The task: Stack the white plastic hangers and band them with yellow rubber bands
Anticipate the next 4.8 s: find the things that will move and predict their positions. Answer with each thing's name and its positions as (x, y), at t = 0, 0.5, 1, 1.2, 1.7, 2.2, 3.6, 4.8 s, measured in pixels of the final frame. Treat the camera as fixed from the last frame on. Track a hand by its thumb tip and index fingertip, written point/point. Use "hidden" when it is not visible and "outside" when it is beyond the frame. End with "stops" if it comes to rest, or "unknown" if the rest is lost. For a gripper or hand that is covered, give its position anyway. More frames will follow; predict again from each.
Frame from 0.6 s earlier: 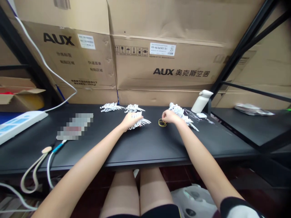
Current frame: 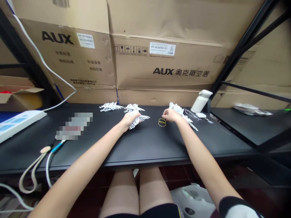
stack of white plastic hangers: (136, 121) (136, 121) (136, 121) (136, 121) (136, 121) (139, 121) (138, 122) (130, 116)
yellow rubber band: (170, 120) (170, 120) (170, 121) (166, 116) (156, 112) hidden hidden (135, 118)
left hand: (141, 115)/(140, 115) (142, 115)/(140, 115) (141, 114)/(140, 115) (141, 114)/(140, 115) (142, 114)/(141, 114) (142, 113)/(142, 113) (141, 113)/(142, 115) (132, 108)/(131, 111)
right hand: (164, 117)/(163, 117) (169, 119)/(167, 117) (172, 118)/(170, 118) (169, 114)/(167, 115) (154, 110)/(156, 109) (142, 123)/(142, 116) (140, 124)/(140, 113) (140, 121)/(142, 120)

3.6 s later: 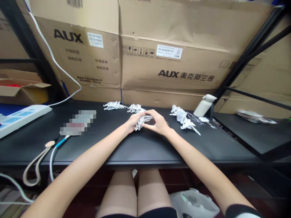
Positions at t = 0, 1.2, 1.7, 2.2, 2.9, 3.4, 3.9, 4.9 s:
stack of white plastic hangers: (141, 122) (134, 116) (136, 117) (136, 118) (135, 120) (135, 118) (136, 120) (138, 123)
left hand: (145, 114)/(146, 115) (136, 107)/(135, 110) (138, 109)/(138, 110) unknown
right hand: (144, 124)/(144, 113) (143, 121)/(145, 121) (142, 122)/(143, 123) (142, 124)/(140, 124) (145, 120)/(143, 122) (141, 127)/(139, 126) (146, 129)/(142, 128) (152, 119)/(148, 121)

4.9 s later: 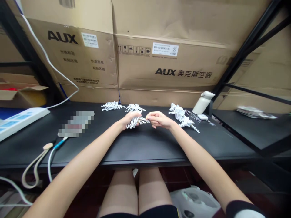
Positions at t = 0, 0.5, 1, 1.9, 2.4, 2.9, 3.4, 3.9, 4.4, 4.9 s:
stack of white plastic hangers: (135, 122) (137, 125) (140, 122) (140, 122) (142, 120) (146, 122) (146, 121) (149, 122) (149, 122) (148, 119)
left hand: (142, 116)/(140, 118) (144, 119)/(143, 121) (145, 118)/(146, 118) (145, 120)/(146, 119) (148, 122)/(148, 117) (150, 129)/(149, 118) (150, 129)/(151, 122) (148, 130)/(151, 124) (147, 129)/(151, 119) (148, 122)/(148, 118)
right hand: (149, 118)/(146, 121) (147, 118)/(145, 121) (147, 113)/(147, 112) (152, 109)/(156, 109) (150, 111)/(152, 112) (142, 124)/(141, 115) (142, 123)/(139, 119) (146, 124)/(143, 120) (150, 114)/(148, 113) (155, 113)/(155, 113)

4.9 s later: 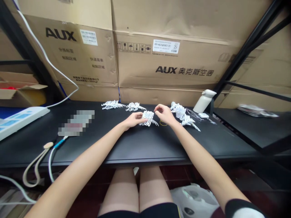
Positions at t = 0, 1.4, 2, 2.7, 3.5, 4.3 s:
stack of white plastic hangers: (148, 118) (145, 118) (145, 119) (143, 114) (144, 117) (143, 118)
left hand: (149, 121)/(149, 117) (148, 119)/(146, 116) (147, 117)/(145, 117) (145, 116)/(145, 112) (145, 115)/(145, 115) (144, 113)/(141, 116)
right hand: (156, 111)/(155, 112) (149, 117)/(151, 111) (148, 118)/(149, 119) (151, 108)/(151, 117) (147, 117)/(147, 112) (146, 115)/(145, 113)

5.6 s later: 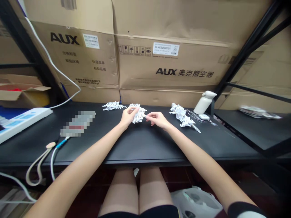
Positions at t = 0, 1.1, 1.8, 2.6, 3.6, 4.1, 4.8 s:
stack of white plastic hangers: (139, 115) (160, 102) (161, 109) stops
yellow rubber band: hidden (164, 122) (164, 122) (164, 122) (163, 118) (162, 116) (163, 123)
left hand: (140, 109)/(139, 110) (136, 105)/(134, 105) (138, 107)/(138, 108) (139, 107)/(139, 110) (117, 103)/(118, 104) (120, 105)/(122, 106) (125, 107)/(126, 107)
right hand: (145, 117)/(146, 119) (162, 105)/(161, 110) (163, 110)/(163, 114) (167, 110)/(168, 112) unknown

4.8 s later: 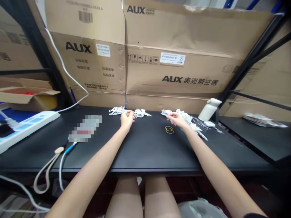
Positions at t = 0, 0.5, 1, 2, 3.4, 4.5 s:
single white plastic hanger: hidden hidden (146, 115) (148, 117) (140, 118) (144, 121)
left hand: (133, 112)/(134, 113) (135, 115)/(136, 116) (136, 115)/(136, 116) (148, 119)/(147, 116) (143, 115)/(142, 115) (146, 124)/(146, 120)
right hand: (166, 117)/(167, 118) (150, 114)/(150, 114) (149, 117)/(150, 119) (153, 120)/(154, 121) (153, 119)/(153, 120) (157, 121)/(157, 122)

